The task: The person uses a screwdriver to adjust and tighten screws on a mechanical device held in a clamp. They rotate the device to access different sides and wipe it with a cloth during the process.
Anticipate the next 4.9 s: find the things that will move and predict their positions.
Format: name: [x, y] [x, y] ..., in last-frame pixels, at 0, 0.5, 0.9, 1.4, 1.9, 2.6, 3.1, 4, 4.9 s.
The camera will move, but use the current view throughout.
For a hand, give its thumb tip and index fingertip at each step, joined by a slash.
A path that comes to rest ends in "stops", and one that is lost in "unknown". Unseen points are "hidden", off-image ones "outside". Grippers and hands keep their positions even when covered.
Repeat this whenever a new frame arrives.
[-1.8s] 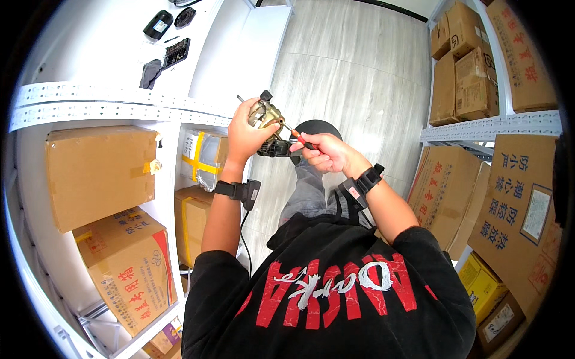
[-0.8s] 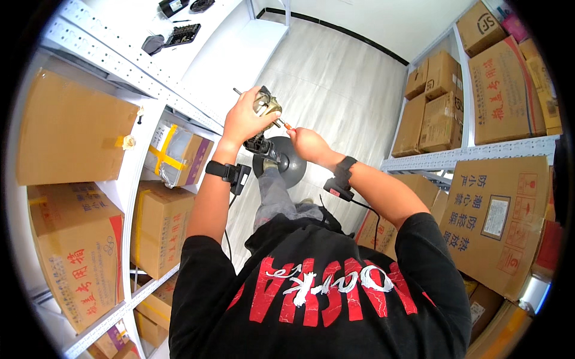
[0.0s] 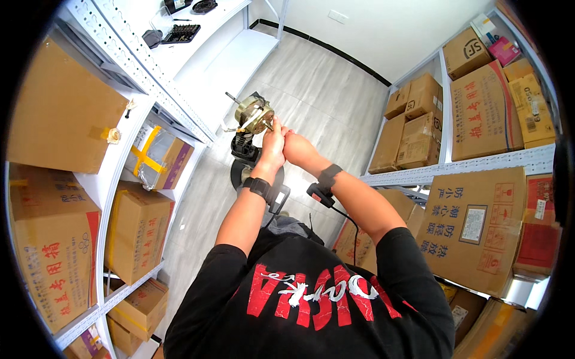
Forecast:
pedestal fan with exposed motor: [254, 115] [253, 116] [255, 115] [257, 114] [256, 114] [250, 114] [256, 113] [248, 113] [243, 114]
red and black screwdriver: [282, 132] [281, 131] [286, 126] [292, 133] [293, 127] [290, 128] [292, 125] [278, 136] [264, 146]
left hand: [278, 118]/[281, 128] [284, 119]/[278, 129] [285, 114]/[280, 125] [283, 112]/[280, 125] [289, 109]/[283, 119] [280, 105]/[277, 120] [283, 105]/[280, 119] [263, 127]/[276, 122] [246, 128]/[266, 135]
right hand: [285, 144]/[284, 141] [287, 134]/[290, 141] [291, 131]/[297, 137] [302, 121]/[299, 137] [295, 126]/[300, 141] [300, 120]/[302, 138] [300, 119]/[304, 132] [285, 147]/[290, 152] [262, 153]/[261, 162]

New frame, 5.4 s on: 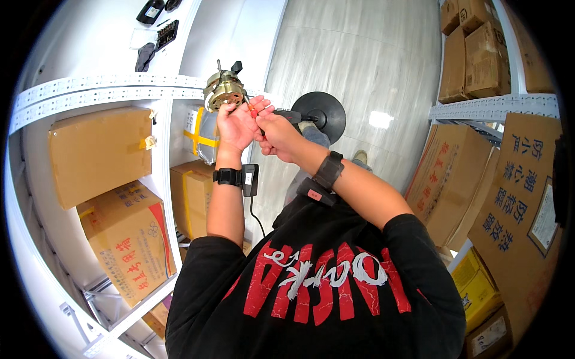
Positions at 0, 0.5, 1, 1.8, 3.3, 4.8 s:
red and black screwdriver: [254, 113] [259, 108] [263, 104] [264, 98] [262, 95] [268, 92]
left hand: [232, 103]/[262, 97] [236, 103]/[258, 93] [244, 99]/[265, 86] [249, 92]/[256, 88] [250, 87]/[259, 83] [247, 81]/[249, 90]
right hand: [258, 118]/[255, 127] [262, 110]/[262, 116] [271, 99]/[261, 112] [266, 102]/[280, 107] [267, 100]/[278, 110] [267, 98]/[286, 100]

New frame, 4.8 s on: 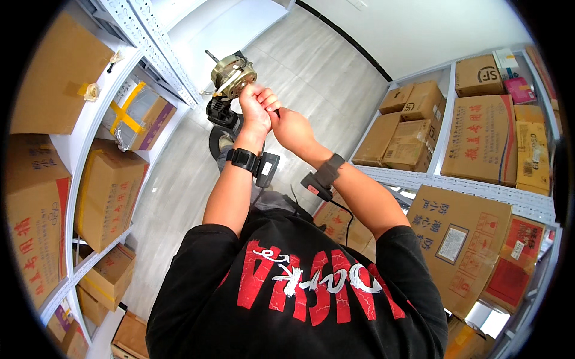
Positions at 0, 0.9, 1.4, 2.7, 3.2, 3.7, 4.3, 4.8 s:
pedestal fan with exposed motor: [233, 76] [236, 74] [233, 76] [232, 71] [232, 73] [230, 72] [245, 73] [245, 73]
red and black screwdriver: [271, 108] [277, 101] [263, 110] [252, 109] [258, 108] [248, 115] [258, 105] [261, 104]
left hand: [259, 87]/[255, 96] [266, 84]/[260, 92] [242, 93]/[260, 93] [232, 85]/[251, 96] [230, 87]/[235, 101] [224, 92]/[223, 100] [185, 68]/[237, 92] [190, 73]/[227, 88]
right hand: [269, 113]/[278, 122] [275, 109]/[287, 113] [269, 116]/[267, 128] [253, 115]/[250, 120] [257, 116]/[257, 123] [249, 110]/[246, 121] [257, 105]/[256, 119] [263, 110]/[264, 122]

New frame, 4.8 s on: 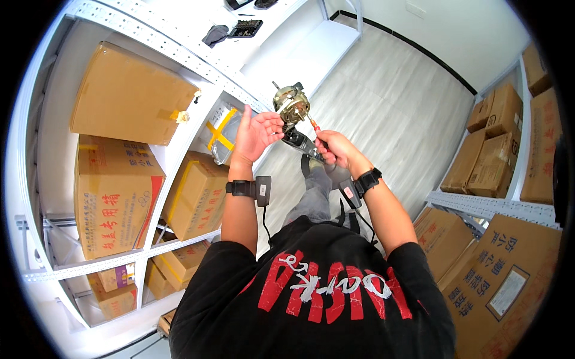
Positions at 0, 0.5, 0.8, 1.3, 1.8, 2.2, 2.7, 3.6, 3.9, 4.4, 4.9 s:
red and black screwdriver: [315, 127] [322, 134] [341, 130] [348, 127] [360, 123] [364, 117] [401, 74] [484, 48] [445, 74] [391, 109] [348, 101]
gray cloth: [215, 35] [215, 35] [215, 35] [216, 33] [213, 42] [198, 18] outside [455, 95] [441, 114] [371, 145] [322, 148]
left hand: [246, 106]/[279, 116] [268, 91]/[260, 81] [232, 55]/[228, 47] [227, 35]/[209, 33] [218, 42]/[215, 44] [191, 16]/[188, 18] outside [438, 127]/[437, 97] [401, 131]/[386, 128] [371, 140]/[367, 123] [313, 139]/[314, 131]
right hand: [318, 133]/[319, 143] [323, 138]/[325, 149] [341, 137]/[341, 144] [346, 132]/[344, 138] [357, 127]/[355, 134] [362, 121]/[358, 127] [395, 69]/[383, 64] [432, 91]/[441, 68] [431, 99]/[433, 83] [383, 114]/[374, 116] [346, 104]/[345, 98]

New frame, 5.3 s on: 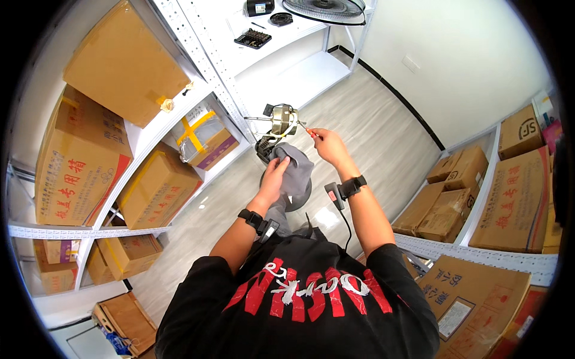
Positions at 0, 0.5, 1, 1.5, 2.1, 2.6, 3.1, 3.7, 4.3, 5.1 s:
pedestal fan with exposed motor: [283, 120] [283, 120] [283, 120] [278, 125] stops
red and black screwdriver: [312, 134] [312, 140] [309, 102] [293, 118] [282, 125] [286, 127] [301, 157] [295, 161] [297, 163] hidden
gray cloth: [294, 168] [299, 160] [299, 160] [291, 159] [269, 153] [264, 160] [277, 163] stops
left hand: [287, 159]/[288, 159] [291, 153]/[291, 150] [289, 154]/[292, 151] [282, 154]/[278, 151] [260, 140]/[252, 141] [266, 139]/[256, 138] [276, 144]/[261, 147] [268, 143]/[257, 150] [268, 143]/[260, 151] [270, 143]/[262, 150]
right hand: [315, 134]/[312, 129] [318, 142]/[312, 137] [305, 113]/[308, 109] [291, 126]/[297, 124] [282, 132]/[283, 130] [285, 134]/[284, 130] [305, 167]/[298, 164] [293, 169]/[285, 166] stops

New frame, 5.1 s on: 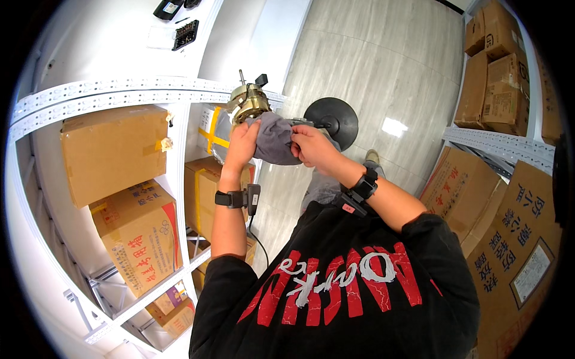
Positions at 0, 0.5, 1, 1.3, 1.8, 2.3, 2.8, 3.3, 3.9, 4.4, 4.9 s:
red and black screwdriver: hidden hidden [294, 143] [298, 135] [304, 126] [313, 119] [288, 113] [276, 124] [273, 125] stops
gray cloth: [276, 139] [276, 139] [272, 138] [279, 136] [287, 133] [295, 129] [284, 137] [267, 136] [257, 145] stops
left hand: [257, 122]/[257, 131] [257, 121]/[259, 133] [257, 123]/[264, 132] [260, 119]/[269, 126] [266, 115]/[274, 125] [272, 112]/[278, 121] [266, 122]/[269, 128] [249, 113]/[251, 124] [253, 115]/[252, 129] [250, 115]/[255, 127] [250, 116]/[254, 124]
right hand: [292, 138]/[285, 140] [292, 137]/[284, 138] [291, 133]/[286, 137] [293, 126]/[293, 133] [294, 120]/[300, 129] [303, 108]/[309, 117] [298, 118]/[298, 122] [279, 125]/[279, 131] [273, 122]/[272, 133] [275, 124]/[267, 135] [276, 128]/[268, 136]

